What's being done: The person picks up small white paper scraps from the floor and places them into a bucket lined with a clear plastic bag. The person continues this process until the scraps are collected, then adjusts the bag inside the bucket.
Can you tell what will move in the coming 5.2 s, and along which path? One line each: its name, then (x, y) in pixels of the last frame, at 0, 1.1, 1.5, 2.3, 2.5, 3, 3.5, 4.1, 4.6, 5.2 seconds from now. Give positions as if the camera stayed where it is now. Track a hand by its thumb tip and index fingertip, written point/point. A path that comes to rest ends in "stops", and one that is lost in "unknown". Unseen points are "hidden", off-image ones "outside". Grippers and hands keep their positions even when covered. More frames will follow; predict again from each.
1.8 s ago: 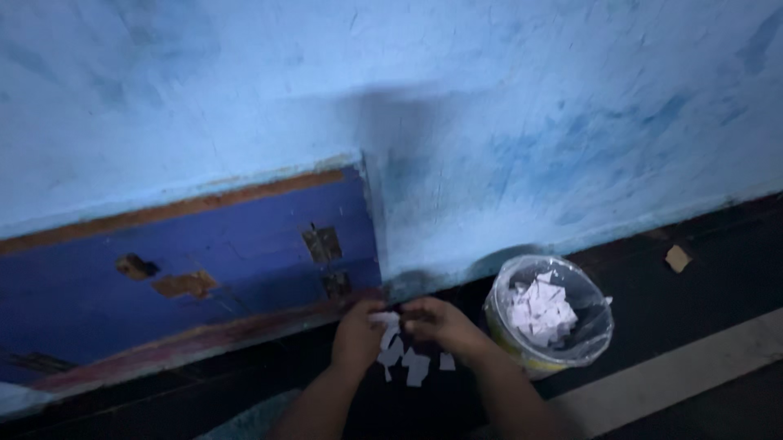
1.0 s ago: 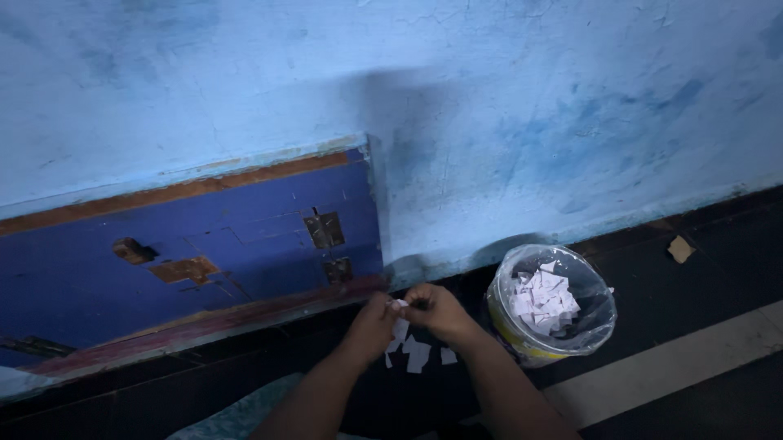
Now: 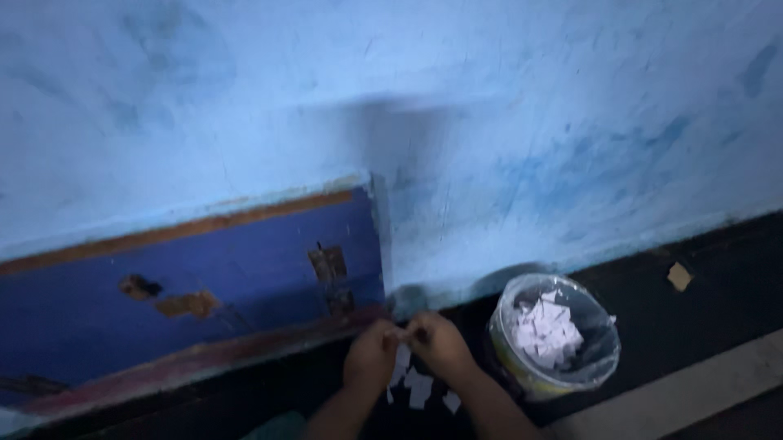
triangular white paper scrap: hidden (401, 317) (428, 335) stops
oblong white paper scrap: hidden hidden hidden (420, 419) (420, 419) (420, 419) (423, 400) stops
small angular white paper scrap: hidden (381, 340) (386, 347) (373, 365) stops
left hand: (396, 332)/(393, 334) (373, 318)/(369, 326) (380, 336)/(380, 337) (347, 362)/(330, 336) (349, 369)/(330, 341) (336, 365)/(307, 337) (337, 366)/(314, 340) (349, 237)/(379, 204) (362, 233)/(379, 202) (363, 235)/(379, 204)
right hand: (401, 338)/(408, 333) (407, 316)/(410, 317) (434, 348)/(434, 345) (447, 418)/(439, 401) (443, 431)/(434, 415) outside/(421, 431) (440, 439)/(426, 419) (432, 430)/(428, 417) (427, 428)/(420, 417) (431, 426)/(426, 410)

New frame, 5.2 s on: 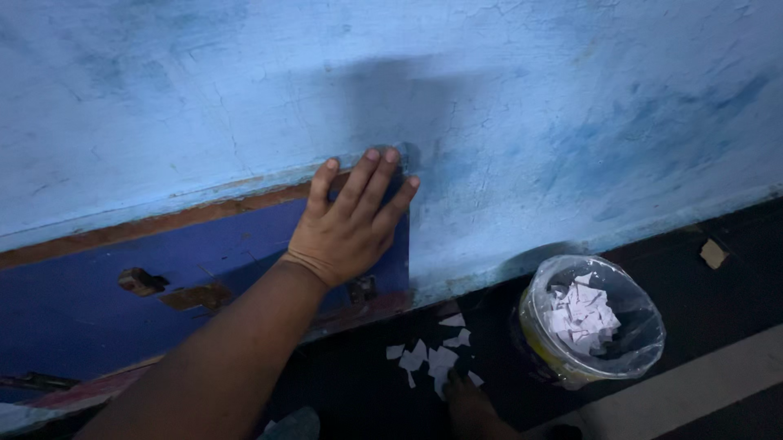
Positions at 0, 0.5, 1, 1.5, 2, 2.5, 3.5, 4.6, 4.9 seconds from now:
right hand: (453, 412)/(446, 395) (463, 402)/(452, 374) (471, 413)/(463, 376) (476, 411)/(472, 393) (471, 404)/(469, 388) (468, 394)/(467, 387) (553, 303)/(570, 305) (465, 355)/(467, 346) (461, 344)/(458, 333)

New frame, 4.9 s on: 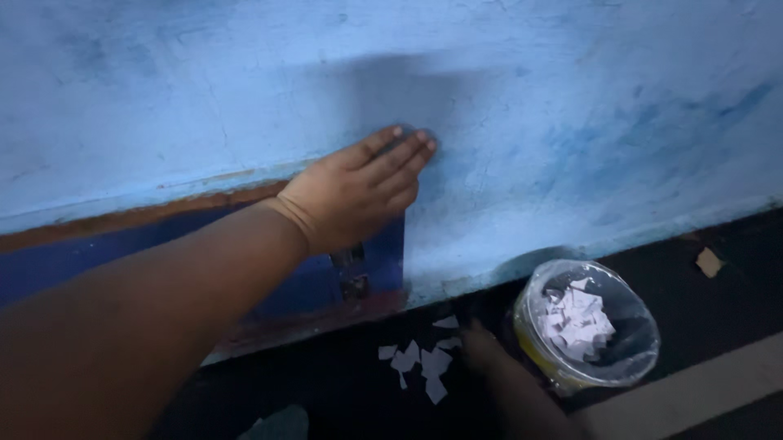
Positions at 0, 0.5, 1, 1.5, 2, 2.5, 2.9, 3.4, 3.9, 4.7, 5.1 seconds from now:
right hand: (458, 348)/(455, 336) (450, 368)/(445, 343) (443, 354)/(439, 334) (444, 364)/(442, 347) (444, 343)/(444, 338) (506, 278)/(498, 275) (568, 302)/(577, 297) (465, 305)/(469, 290) (450, 364)/(454, 348) (443, 411)/(434, 392) (436, 411)/(434, 401)

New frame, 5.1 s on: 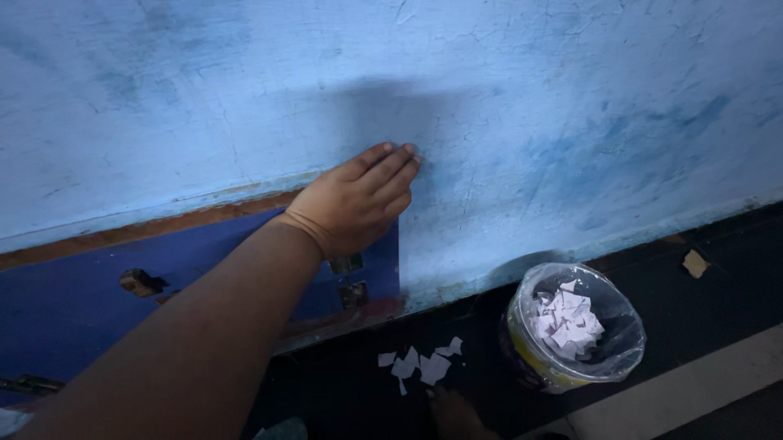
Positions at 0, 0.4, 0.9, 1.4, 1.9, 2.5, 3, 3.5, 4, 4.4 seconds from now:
oblong white paper scrap: (431, 392) (431, 340) (555, 284) (551, 286) (453, 252) (404, 230) (403, 229) hidden hidden hidden
left hand: (393, 209)/(394, 185) (394, 210)/(396, 184) (390, 210)/(392, 183) (390, 211)/(394, 184) (401, 227)/(397, 203) (392, 220)/(397, 206) (392, 216)/(394, 207) (394, 219)/(392, 204) (395, 217)/(396, 203) (394, 216)/(402, 202)
right hand: (436, 415)/(434, 406) (439, 345)/(430, 332) (562, 284)/(571, 277) (562, 283)/(566, 281) (467, 257)/(469, 256) (411, 228)/(420, 230) (414, 241)/(420, 239) (547, 289)/(546, 281) (439, 251)/(448, 237) (411, 219)/(419, 219)

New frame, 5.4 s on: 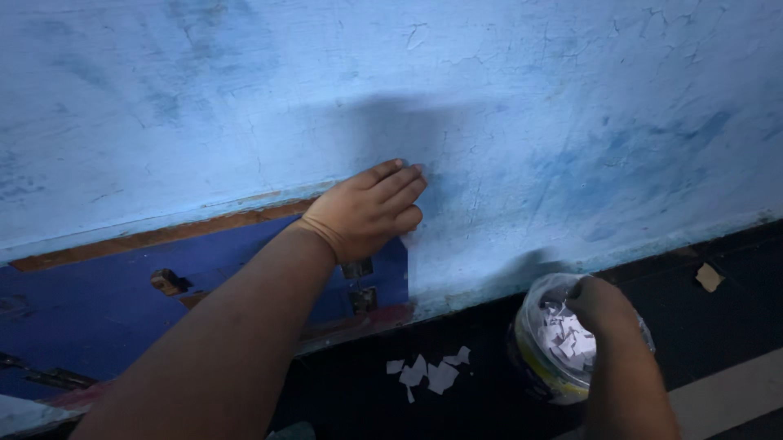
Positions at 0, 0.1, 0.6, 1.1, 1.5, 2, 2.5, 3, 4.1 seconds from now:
left hand: (400, 219)/(408, 207) (400, 218)/(407, 206) (406, 224)/(406, 209) (411, 226)/(406, 205) (409, 224)/(406, 205) (413, 230)/(408, 210) stops
right hand: (562, 301)/(571, 298) (557, 300)/(574, 296) (452, 354)/(455, 346) (453, 414)/(456, 394) (461, 409)/(468, 381) (483, 412)/(491, 398) (446, 390)/(458, 370) (461, 421)/(469, 412) (446, 422)/(445, 395)

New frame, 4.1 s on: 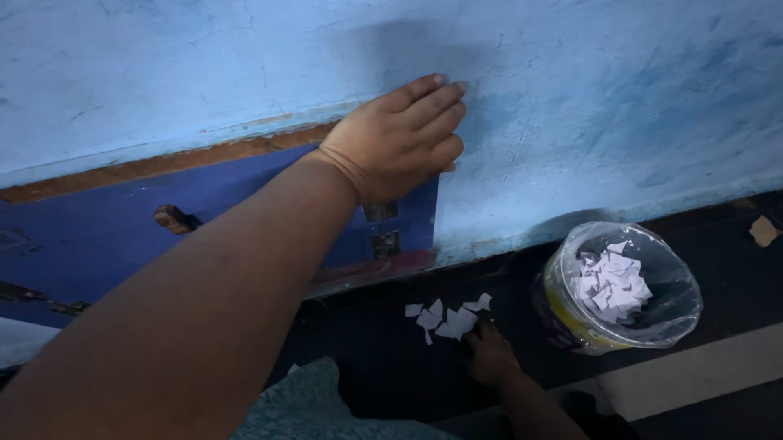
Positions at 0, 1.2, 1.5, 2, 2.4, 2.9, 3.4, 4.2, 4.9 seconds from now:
right hand: (464, 364)/(464, 338) (468, 361)/(466, 337) (467, 363)/(463, 339) (478, 313)/(495, 287) (473, 310)/(490, 268) (476, 330)/(492, 294) (470, 356)/(453, 339) (472, 347)/(470, 337) (475, 317)/(481, 311)

